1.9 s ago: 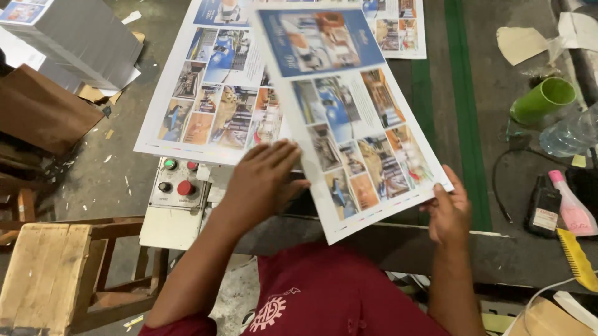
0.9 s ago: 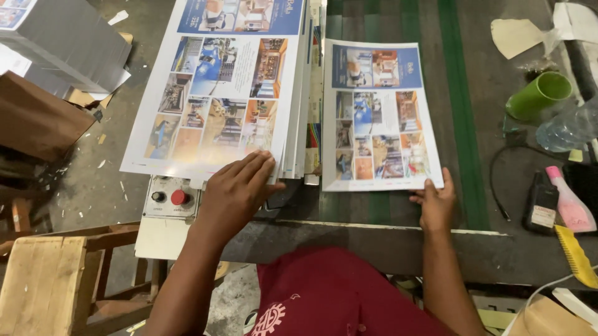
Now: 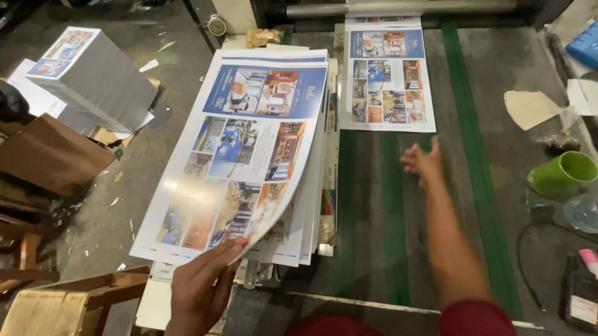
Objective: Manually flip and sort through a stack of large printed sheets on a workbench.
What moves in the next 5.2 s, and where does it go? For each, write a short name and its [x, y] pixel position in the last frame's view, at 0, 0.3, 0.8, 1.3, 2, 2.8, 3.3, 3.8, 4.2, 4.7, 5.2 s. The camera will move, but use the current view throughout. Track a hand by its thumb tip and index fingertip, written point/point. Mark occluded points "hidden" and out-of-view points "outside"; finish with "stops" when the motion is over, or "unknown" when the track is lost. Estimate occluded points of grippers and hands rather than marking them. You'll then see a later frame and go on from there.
printed brochure sheet: [245, 154] hidden [413, 179] [391, 134] [423, 125] [423, 125] [423, 125] [423, 125] hidden hidden hidden
printed brochure sheet: hidden [193, 152] [193, 152] [247, 162] [212, 162] [424, 204] [398, 141] [417, 115] stops
printed brochure sheet: hidden hidden hidden hidden [257, 181] [262, 190] [263, 179] [260, 208] [358, 283] [429, 242] [422, 150]
printed brochure sheet: hidden hidden hidden hidden hidden hidden hidden hidden [228, 155] [228, 155] [262, 139]
left hand: [239, 265]/[243, 247] [327, 253]/[328, 236] [283, 272]/[274, 237] [234, 266]/[238, 244] [141, 215]/[145, 215] [281, 322]/[263, 260] [237, 274]/[243, 257] [240, 274]/[246, 260] [372, 323]/[374, 298] [255, 284]/[249, 248] [250, 240]/[250, 230]
right hand: [414, 146]/[433, 138] [370, 243]/[359, 236] [448, 238]/[446, 229] [421, 172]/[415, 168] [410, 226]/[405, 214] [441, 251]/[437, 241] [408, 183]/[405, 179] [386, 198]/[383, 189] [388, 270]/[382, 250] [435, 277]/[429, 269] [419, 194]/[416, 187]

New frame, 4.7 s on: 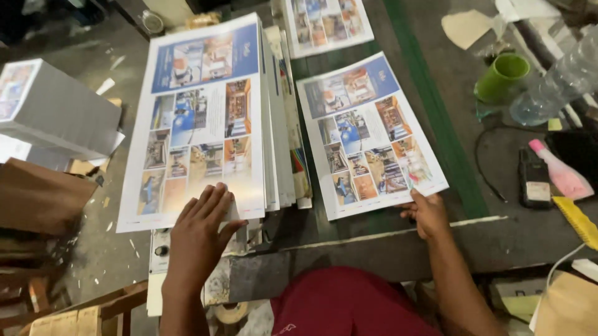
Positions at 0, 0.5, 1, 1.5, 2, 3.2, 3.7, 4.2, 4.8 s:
printed brochure sheet: [366, 133] [347, 60] outside outside outside outside hidden hidden hidden
printed brochure sheet: [201, 121] [215, 99] [184, 88] [322, 113] [376, 135] [337, 14] stops
printed brochure sheet: hidden hidden [186, 128] [186, 128] [191, 119] [214, 67] [382, 126] [363, 109] [315, 54]
printed brochure sheet: hidden hidden hidden hidden hidden [156, 115] [156, 115] [225, 135] [256, 151]
left hand: [242, 221]/[228, 192] [227, 186]/[226, 178] [153, 175]/[161, 176] [326, 230]/[317, 208] [224, 212]/[218, 195] [316, 194]/[314, 174] [246, 222]/[214, 195] [228, 229]/[231, 211] [292, 233]/[294, 216]
right hand: [414, 191]/[408, 186] [386, 125]/[383, 121] [379, 146]/[377, 138] [384, 186]/[378, 172] [423, 197]/[419, 196] [354, 201]/[333, 185] [423, 194]/[418, 189] [388, 159]/[386, 152] [349, 215]/[340, 200]

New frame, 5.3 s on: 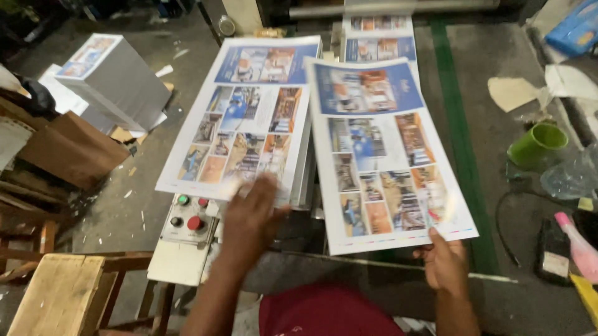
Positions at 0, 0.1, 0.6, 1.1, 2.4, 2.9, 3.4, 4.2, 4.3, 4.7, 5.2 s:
printed brochure sheet: [383, 154] [396, 164] [390, 157] [381, 49] [381, 49] [381, 49] [381, 49] hidden hidden hidden hidden
printed brochure sheet: [248, 117] [248, 117] [278, 117] [251, 125] [401, 176] [391, 140] [372, 88] stops
printed brochure sheet: hidden hidden hidden hidden [257, 131] [249, 127] [298, 149] [390, 190] [386, 186] [385, 158] [381, 91]
printed brochure sheet: hidden hidden hidden hidden hidden [276, 177] [276, 177] [255, 130] [255, 131] [256, 130] [290, 136]
left hand: [287, 212]/[278, 188] [278, 213]/[254, 178] [265, 205]/[260, 199] [246, 209]/[251, 194] [245, 219]/[242, 212] [221, 202]/[222, 194] [347, 252]/[348, 231] [239, 207]/[238, 199] [240, 214]/[242, 203] [234, 213]/[239, 199] [311, 236]/[319, 218]
right hand: [432, 230]/[431, 218] [440, 240]/[441, 229] [411, 220]/[409, 213] [385, 227]/[377, 223] [441, 244]/[440, 238] [423, 202]/[423, 197] [373, 236]/[371, 216] [434, 268]/[437, 259] [426, 264]/[427, 254] [412, 224]/[414, 215] [366, 244]/[361, 227]

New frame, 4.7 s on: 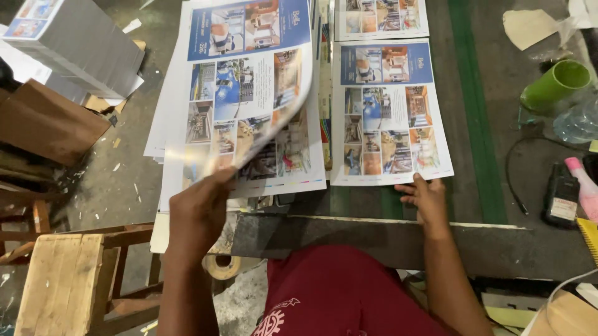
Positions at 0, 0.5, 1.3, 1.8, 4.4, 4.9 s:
printed brochure sheet: [389, 110] [387, 26] [387, 26] [387, 26] hidden hidden
printed brochure sheet: [243, 93] [281, 96] [404, 146] [389, 126] outside outside
printed brochure sheet: [285, 154] [285, 154] [247, 86] [249, 88] [396, 89] outside
left hand: [232, 188]/[236, 173] [317, 203]/[324, 183] [238, 187]/[244, 169] [245, 183]/[250, 166] unknown
right hand: [416, 177]/[418, 167] [372, 203]/[366, 187] [444, 214]/[445, 207] [411, 190]/[406, 188] [445, 150]/[435, 153] [431, 178]/[430, 169]

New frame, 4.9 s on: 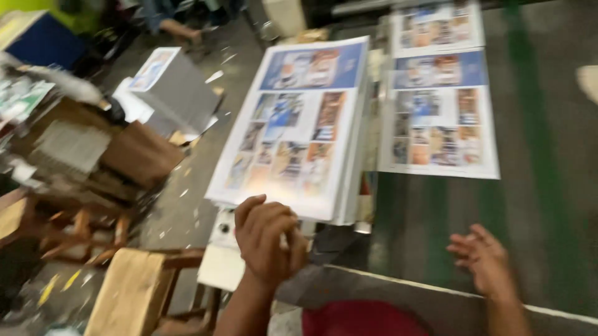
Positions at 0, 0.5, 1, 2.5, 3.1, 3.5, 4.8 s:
printed brochure sheet: [294, 121] [289, 130] [380, 135] [370, 64] [370, 64] [370, 64] hidden
printed brochure sheet: hidden hidden [257, 137] [210, 186] [411, 153] [417, 144] [262, 145]
printed brochure sheet: hidden hidden hidden hidden [232, 150] [268, 135] [436, 211]
left hand: [291, 229]/[292, 224] [278, 226]/[280, 211] [375, 260]/[376, 245] [339, 230]/[333, 222] [236, 215]/[239, 210] [289, 209]/[292, 201] [287, 229]/[284, 206]
right hand: [475, 236]/[475, 226] [425, 241]/[420, 226] [414, 229]/[411, 213] [384, 235]/[372, 223] [470, 239]/[472, 227] [461, 208]/[459, 202] [511, 293]/[507, 287]

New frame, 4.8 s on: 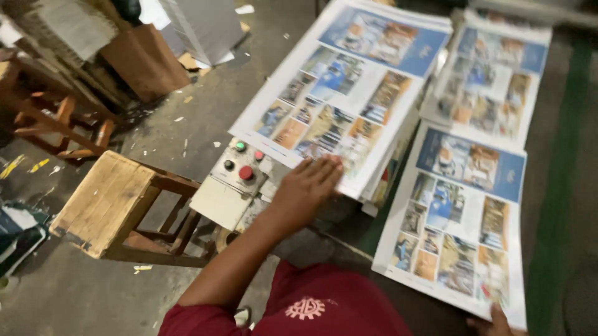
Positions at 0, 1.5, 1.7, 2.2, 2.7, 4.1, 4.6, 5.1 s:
printed brochure sheet: [458, 217] [512, 106] [512, 106] [512, 106] [512, 106] hidden hidden hidden
printed brochure sheet: [346, 89] [405, 152] [434, 162] [462, 208] [479, 159] [539, 106] stops
printed brochure sheet: hidden [305, 108] [305, 108] [363, 108] [378, 109] [466, 206] [468, 167] [504, 148]
printed brochure sheet: hidden hidden hidden hidden [355, 182] [343, 101] [344, 101] [387, 131]
left hand: [332, 188]/[338, 163] [418, 265]/[421, 244] [367, 213]/[363, 187] [317, 184]/[330, 171] [314, 185]/[323, 169] [323, 179]/[326, 171] [332, 185]/[333, 179] [406, 250]/[408, 231]
right hand: [490, 307]/[486, 302] [456, 253]/[455, 231] [490, 271]/[490, 255] [486, 304]/[487, 296] [485, 234]/[482, 229] [489, 302]/[488, 296] [467, 248]/[466, 241] [413, 257]/[408, 243]

